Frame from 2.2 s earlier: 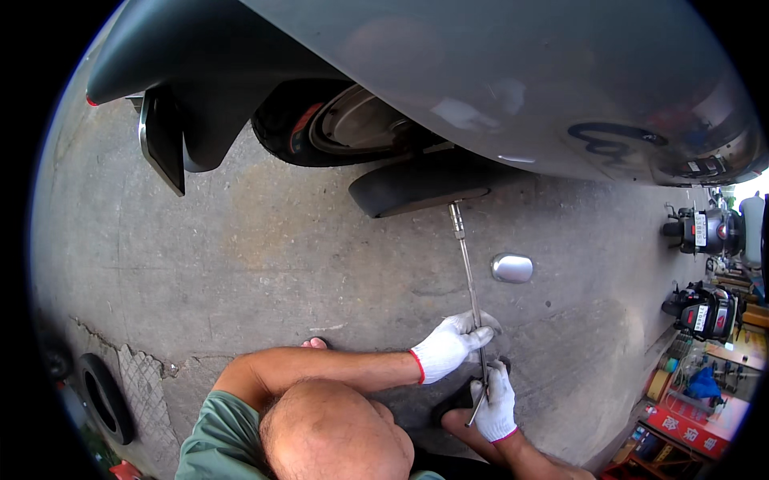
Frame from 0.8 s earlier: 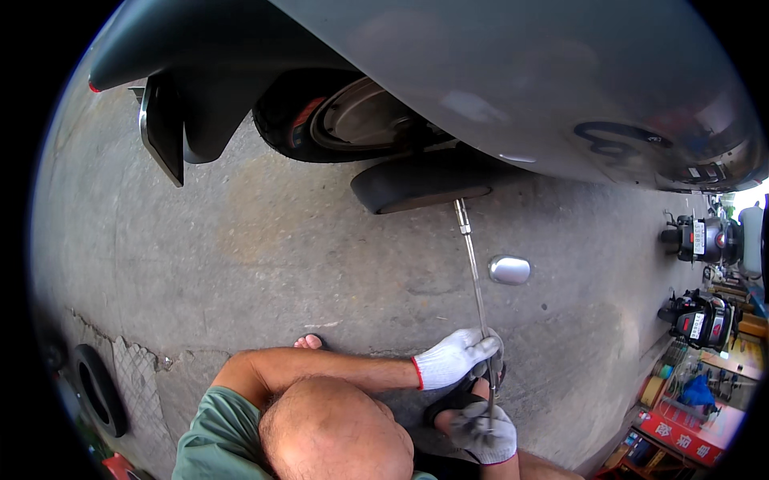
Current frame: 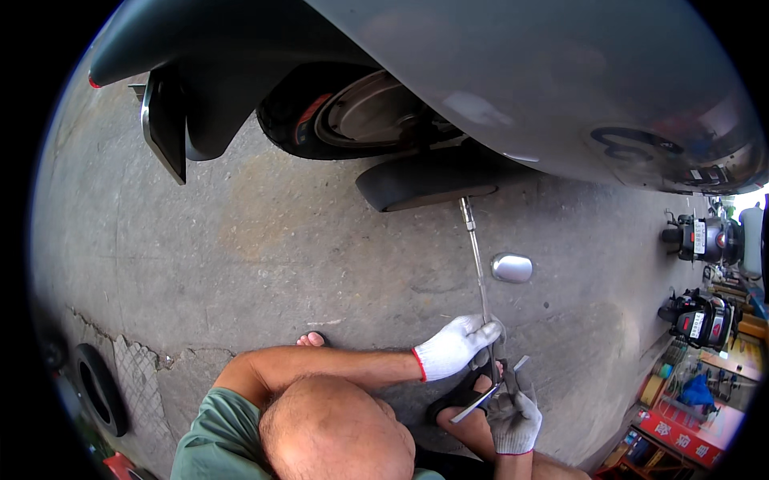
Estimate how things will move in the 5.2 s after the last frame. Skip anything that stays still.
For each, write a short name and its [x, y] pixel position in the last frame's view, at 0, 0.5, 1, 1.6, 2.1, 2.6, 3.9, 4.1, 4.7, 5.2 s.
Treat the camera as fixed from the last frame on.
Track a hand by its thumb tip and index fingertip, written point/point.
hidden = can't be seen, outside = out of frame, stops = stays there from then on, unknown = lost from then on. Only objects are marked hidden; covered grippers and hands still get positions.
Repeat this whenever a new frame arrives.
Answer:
left hand: [499, 325]/[498, 342] [498, 316]/[493, 335] [486, 307]/[484, 307] [408, 211]/[389, 165] [403, 209]/[387, 162] [403, 211]/[387, 163] [488, 300]/[491, 307] stops
right hand: [513, 401]/[507, 378] [494, 397]/[507, 373] [503, 377]/[496, 367] [501, 382]/[499, 373] [508, 370]/[513, 356] [492, 383]/[495, 365] [485, 374]/[487, 360] [484, 373]/[491, 356] [500, 358]/[487, 360] [496, 357]/[489, 377]

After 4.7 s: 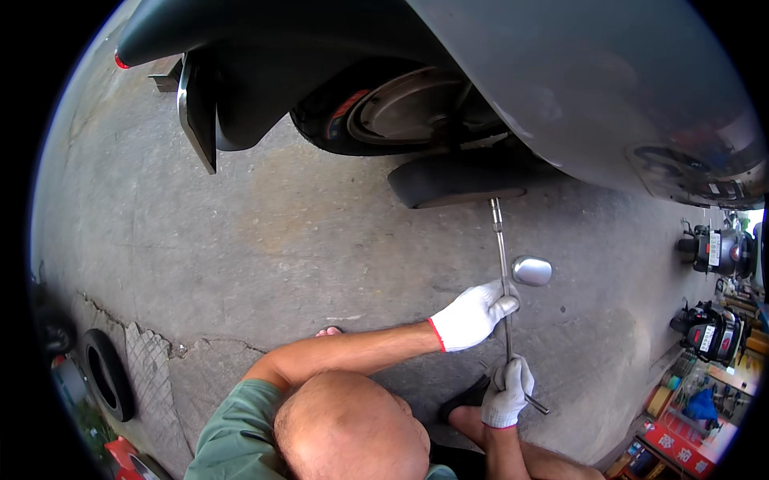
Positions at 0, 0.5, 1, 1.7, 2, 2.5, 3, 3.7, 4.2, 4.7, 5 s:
metal T-handle socket wrench: [505, 288] [504, 287] [441, 290] [374, 254] [364, 237] stops
silver oval cover: [531, 271] [531, 271] [531, 271] [528, 274] [511, 296] [470, 278] [470, 226] [477, 204] [458, 188] stops
left hand: [515, 300]/[512, 306] [513, 301]/[511, 305] [450, 294]/[443, 294] [380, 248]/[383, 230] [433, 274]/[436, 253] [427, 281]/[424, 258] [414, 230]/[400, 212] [415, 218]/[391, 152] [441, 209]/[460, 123] [445, 204]/[453, 129] [445, 200]/[453, 129]
right hand: [517, 360]/[505, 362] [514, 359]/[506, 379] [473, 354]/[483, 332] [522, 293]/[543, 267] [515, 298]/[515, 282] [485, 283]/[487, 262] [494, 239]/[512, 215] [502, 213]/[520, 200] [484, 199]/[484, 172] [500, 203]/[471, 161] [497, 200]/[467, 163]

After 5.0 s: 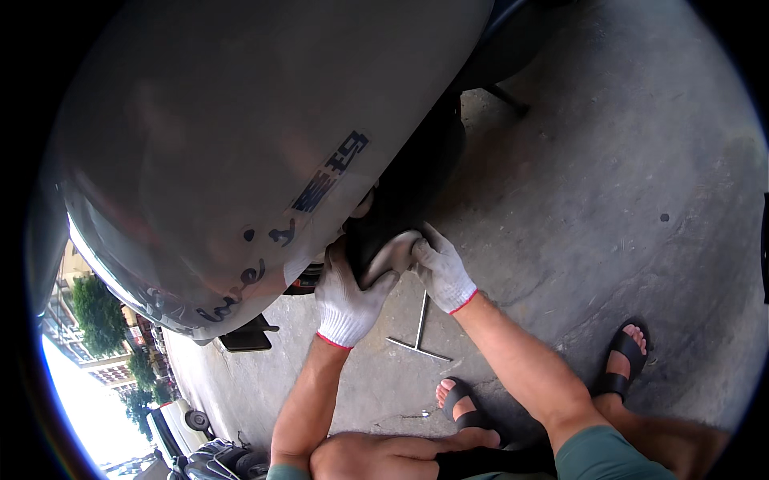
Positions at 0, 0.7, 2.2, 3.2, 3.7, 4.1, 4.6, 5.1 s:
silver oval cover: [393, 256] [399, 256] [348, 286] [383, 278] [388, 285] [367, 297] [365, 296] [371, 287]
left hand: [389, 275]/[346, 236] [390, 266]/[346, 235] [356, 280]/[312, 248] [358, 324]/[334, 307] [387, 315]/[368, 309] [394, 318]/[377, 313] [390, 314]/[371, 312] [385, 309]/[366, 307]
right hand: [417, 245]/[407, 220] [430, 232]/[415, 216] [404, 272]/[404, 264] [409, 259]/[420, 240] [433, 254]/[437, 229] [442, 260]/[446, 227] [436, 251]/[439, 223] [430, 252]/[439, 224]

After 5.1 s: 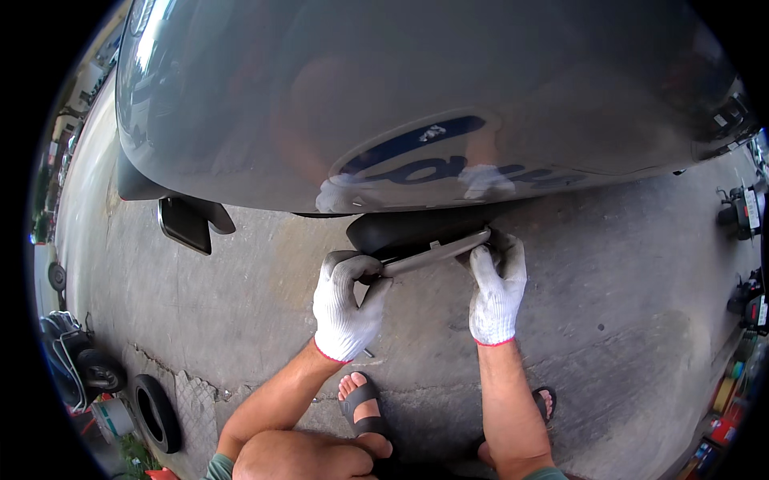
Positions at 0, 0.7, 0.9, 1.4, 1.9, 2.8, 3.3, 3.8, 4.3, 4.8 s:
silver oval cover: [435, 254] [436, 249] [431, 248] [435, 246] [437, 246] [445, 236] [447, 231] [432, 240] [425, 239] [420, 238]
left hand: [382, 279]/[373, 267] [383, 276]/[371, 260] [383, 273]/[336, 224] [395, 282]/[363, 207] [400, 272]/[370, 215] [441, 248]/[438, 193] [444, 247]/[438, 194] [401, 265]/[391, 206] [388, 271]/[368, 200] [383, 278]/[364, 195]
right hand: [475, 250]/[489, 229] [486, 236]/[486, 204] [483, 242]/[485, 199] [488, 240]/[485, 199] [490, 242]/[488, 201] [485, 231]/[481, 196] [469, 226]/[477, 198] [433, 233]/[464, 210] [474, 233]/[458, 208] [428, 267]/[439, 242]

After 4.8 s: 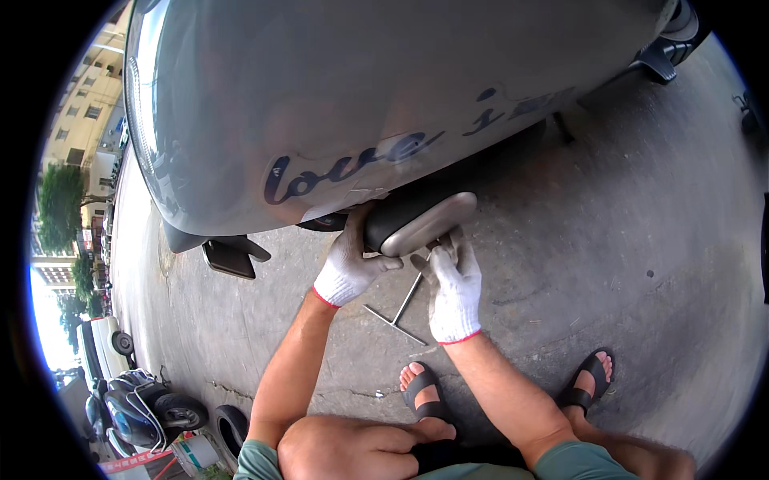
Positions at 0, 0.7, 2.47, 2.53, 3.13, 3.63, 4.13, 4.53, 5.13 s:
silver oval cover: [429, 224] [419, 221] [425, 218] [421, 219] [409, 225] [415, 227] [421, 224] [429, 224] [461, 215]
left hand: [405, 267]/[373, 201] [403, 253]/[375, 182] [414, 234]/[370, 183] [412, 234]/[370, 182] [420, 234]/[366, 184] [402, 236]/[369, 170] [427, 235]/[395, 183] [393, 262]/[355, 201] [433, 244]/[388, 202]
right hand: [438, 248]/[450, 224] [462, 195]/[443, 183] [466, 248]/[467, 217] [462, 247]/[461, 218] [441, 223]/[423, 199] [448, 219]/[431, 199] [450, 226]/[433, 216] [466, 223]/[464, 211] [489, 212]/[485, 200]

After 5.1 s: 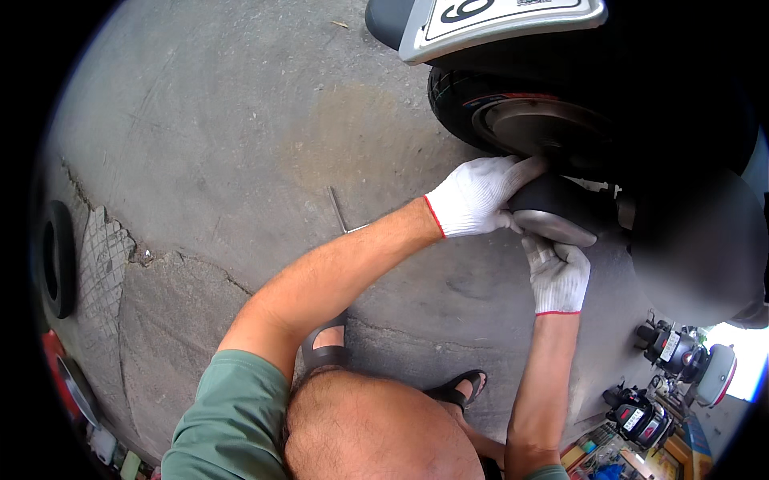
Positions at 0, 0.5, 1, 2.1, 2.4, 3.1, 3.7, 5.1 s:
silver oval cover: [554, 228] [536, 225] [527, 219] [590, 242] [560, 224] [554, 213] [556, 221] [545, 226]
left hand: [518, 224]/[537, 161] [534, 240]/[527, 165] [530, 225]/[524, 171] [563, 235]/[587, 168] [543, 221]/[569, 172] [545, 218]/[573, 178] [557, 229]/[578, 193] [597, 290]/[606, 272]
right hand: [560, 243]/[552, 225] [564, 242]/[594, 206] [527, 230]/[563, 169] [555, 233]/[548, 203] [537, 220]/[531, 200] [531, 204]/[529, 188] [541, 196]/[541, 171] [427, 234]/[431, 228]

